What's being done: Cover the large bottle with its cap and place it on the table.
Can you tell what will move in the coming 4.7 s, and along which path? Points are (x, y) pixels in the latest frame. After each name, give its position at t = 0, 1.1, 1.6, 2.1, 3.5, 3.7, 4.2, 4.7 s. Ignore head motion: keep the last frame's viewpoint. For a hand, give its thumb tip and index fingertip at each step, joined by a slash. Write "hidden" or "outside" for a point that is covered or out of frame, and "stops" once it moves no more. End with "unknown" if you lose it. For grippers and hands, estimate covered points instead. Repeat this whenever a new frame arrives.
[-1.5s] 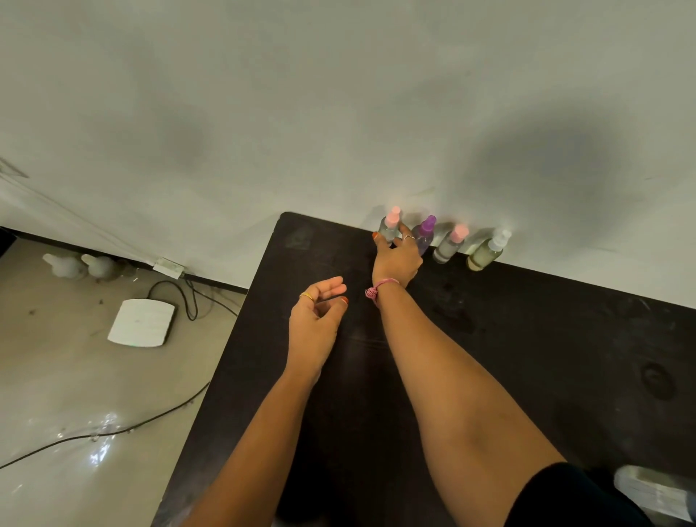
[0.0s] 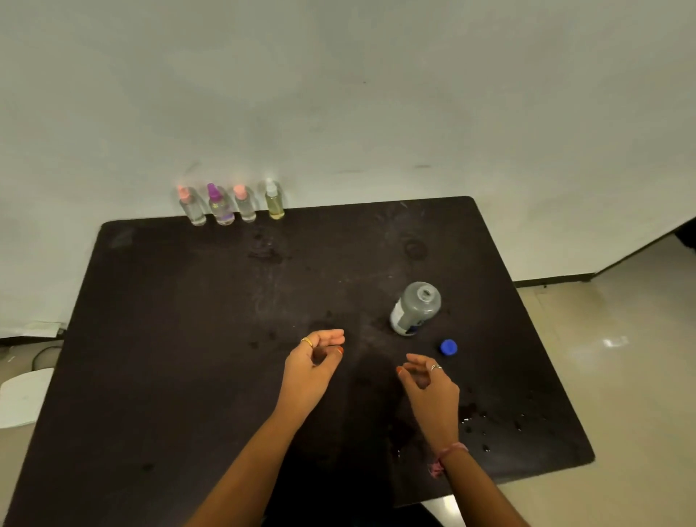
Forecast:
large clear Renu bottle with blue label: (414, 309) (411, 310) (415, 300) (401, 255) (398, 196) (395, 194) (411, 186) (397, 187)
blue bottle cap: (448, 348) (474, 333) (482, 300) (478, 236) (459, 92) (454, 83) (478, 75) (464, 74)
left hand: (338, 349)/(343, 333) (435, 333)/(392, 301) (432, 323)/(407, 293) (422, 292)/(390, 249) (421, 256)/(374, 186) (418, 253)/(372, 187) (436, 248)/(390, 178) (424, 244)/(373, 179)
right hand: (399, 371)/(407, 357) (466, 346)/(467, 327) (471, 314)/(472, 291) (470, 251)/(464, 220) (454, 96)/(440, 61) (436, 89)/(444, 76) (471, 91)/(436, 54) (454, 92)/(423, 8)

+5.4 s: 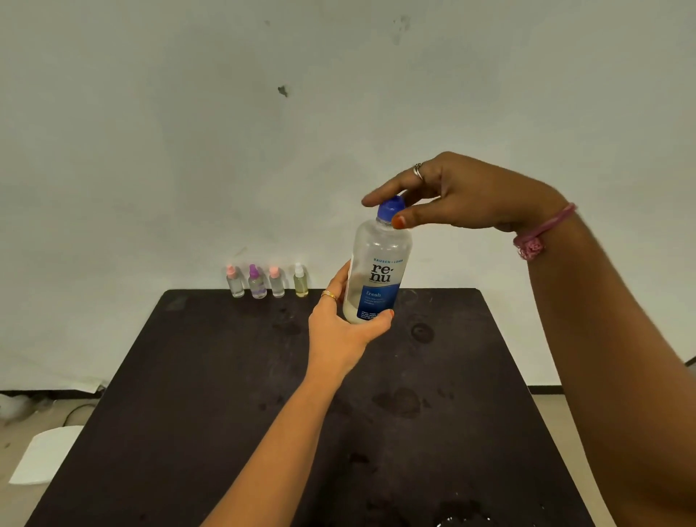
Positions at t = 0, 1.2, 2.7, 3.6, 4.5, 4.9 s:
large clear Renu bottle with blue label: (376, 272) (373, 275) (381, 275) (396, 270) (443, 281) (446, 290)
blue bottle cap: (391, 209) (387, 213) (392, 215) (412, 214) (450, 235) (450, 257)
left hand: (390, 312)/(354, 264) (389, 317)/(352, 271) (395, 310)/(357, 269) (413, 305)/(371, 266) (458, 315)/(422, 273) (436, 285)/(429, 281)
right hand: (393, 226)/(366, 200) (364, 225)/(383, 215) (379, 231)/(393, 194) (400, 227)/(406, 211) (448, 298)/(452, 273) (450, 306)/(453, 283)

